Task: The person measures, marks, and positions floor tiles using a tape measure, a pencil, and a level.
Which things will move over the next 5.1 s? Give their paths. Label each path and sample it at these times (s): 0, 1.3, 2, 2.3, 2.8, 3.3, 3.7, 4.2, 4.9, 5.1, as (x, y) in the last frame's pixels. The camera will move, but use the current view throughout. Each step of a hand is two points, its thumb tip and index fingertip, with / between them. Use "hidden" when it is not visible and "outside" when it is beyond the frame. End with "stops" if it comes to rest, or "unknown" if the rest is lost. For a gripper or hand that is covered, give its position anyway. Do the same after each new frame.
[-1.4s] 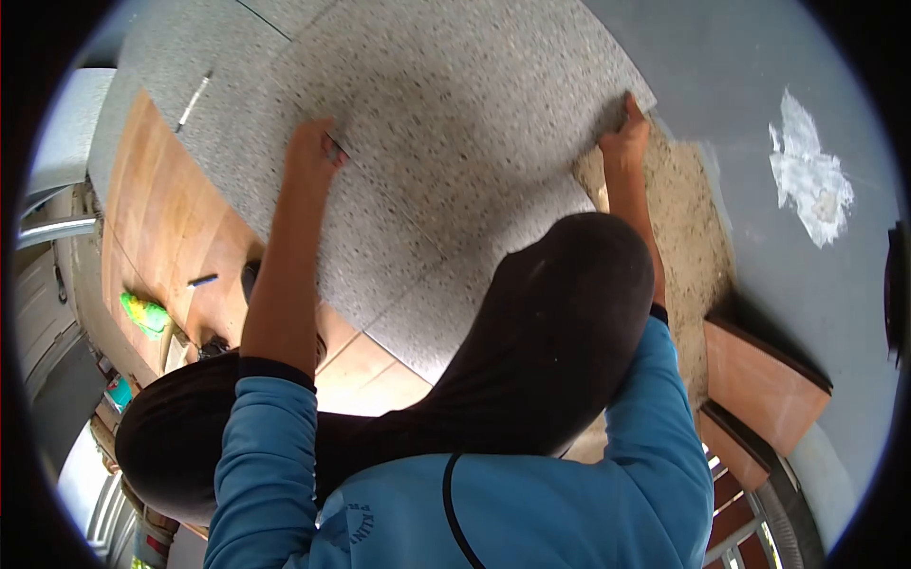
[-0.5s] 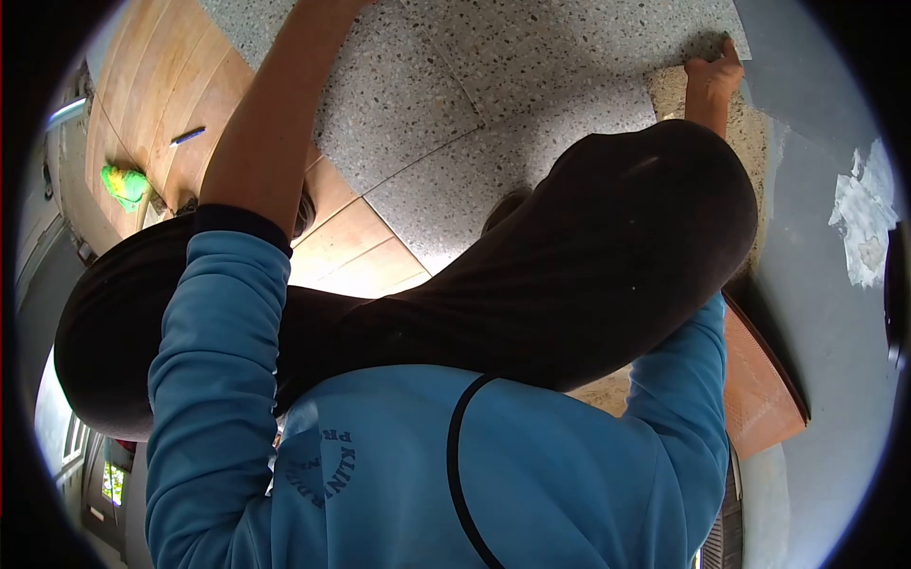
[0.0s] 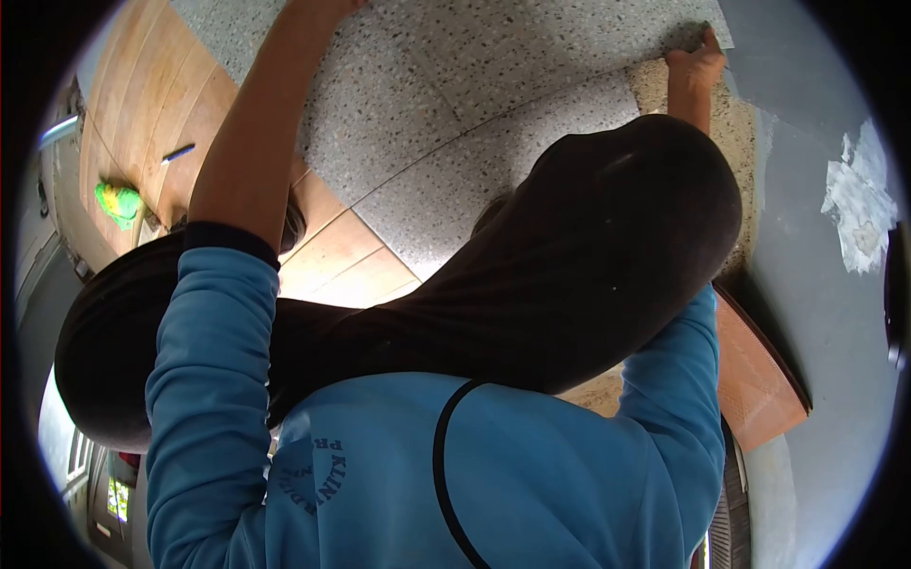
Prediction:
large grey speckled tile: (527, 28) outside outside outside outside (516, 29) (522, 23) outside outside outside
right hand: (677, 33)/(696, 27) (717, 32)/(707, 29) (710, 30)/(699, 28) (704, 27)/(695, 18) (709, 26)/(697, 18) (716, 37)/(705, 26) (688, 31)/(699, 33) (714, 30)/(702, 26) (701, 22)/(713, 45) outside

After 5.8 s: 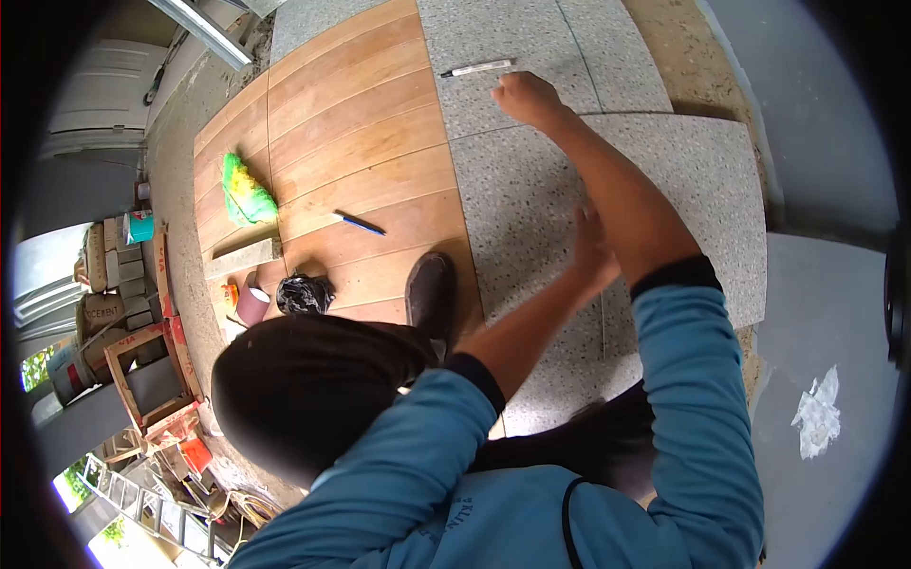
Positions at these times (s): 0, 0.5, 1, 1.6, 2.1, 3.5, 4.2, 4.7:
white marker pen: (480, 67) (466, 65) (702, 209) (775, 334) (718, 299) (630, 292) (588, 205) (587, 220)
black marker cap: (447, 74) (448, 53) (704, 170) (758, 318) (710, 281) (634, 225) stops
left hand: (635, 231)/(629, 201) (622, 267)/(625, 262) (709, 165)/(695, 191) (755, 317)/(737, 331) (698, 286)/(681, 275) (628, 217)/(637, 219) stops
right hand: (503, 93)/(510, 93) (478, 74)/(482, 74) (708, 230)/(709, 221) (792, 334)/(773, 317) (739, 311)/(724, 302) (643, 276)/(627, 280) (583, 194)/(596, 187) (584, 207)/(597, 202)

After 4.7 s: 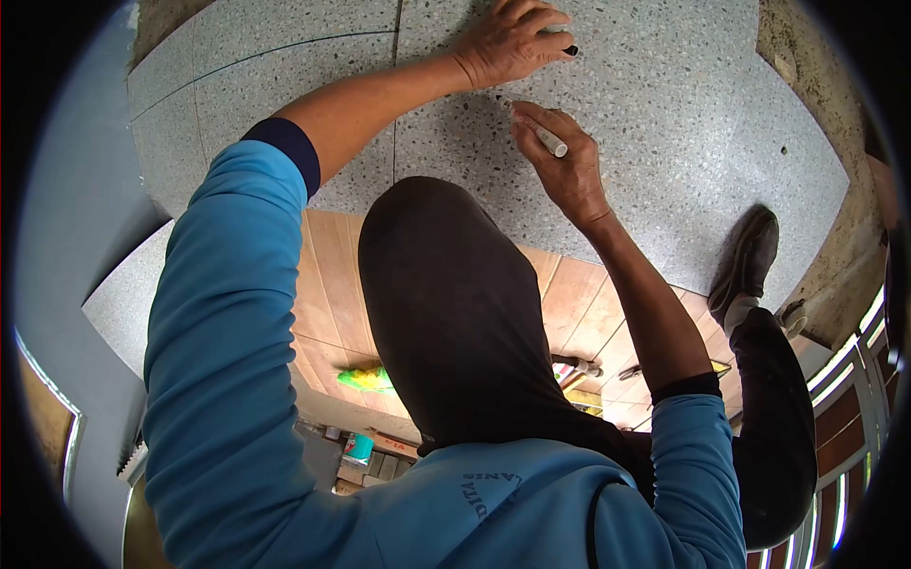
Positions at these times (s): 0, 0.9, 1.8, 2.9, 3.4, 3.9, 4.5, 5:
white marker pen: (541, 132) (617, 153) (639, 172) (456, 117) (624, 163) (734, 213) (814, 199) hidden
left hand: (559, 54)/(565, 40) (559, 56)/(565, 41) (563, 55)/(567, 39) (562, 53)/(565, 38) (560, 55)/(563, 39) (563, 56)/(568, 41) (563, 55)/(564, 40) (578, 63)/(576, 47)
right hand: (521, 133)/(520, 109) (601, 149)/(607, 130) (627, 166)/(629, 147) (449, 126)/(446, 100) (611, 161)/(617, 141) (727, 202)/(727, 192) (811, 190)/(807, 176) unknown

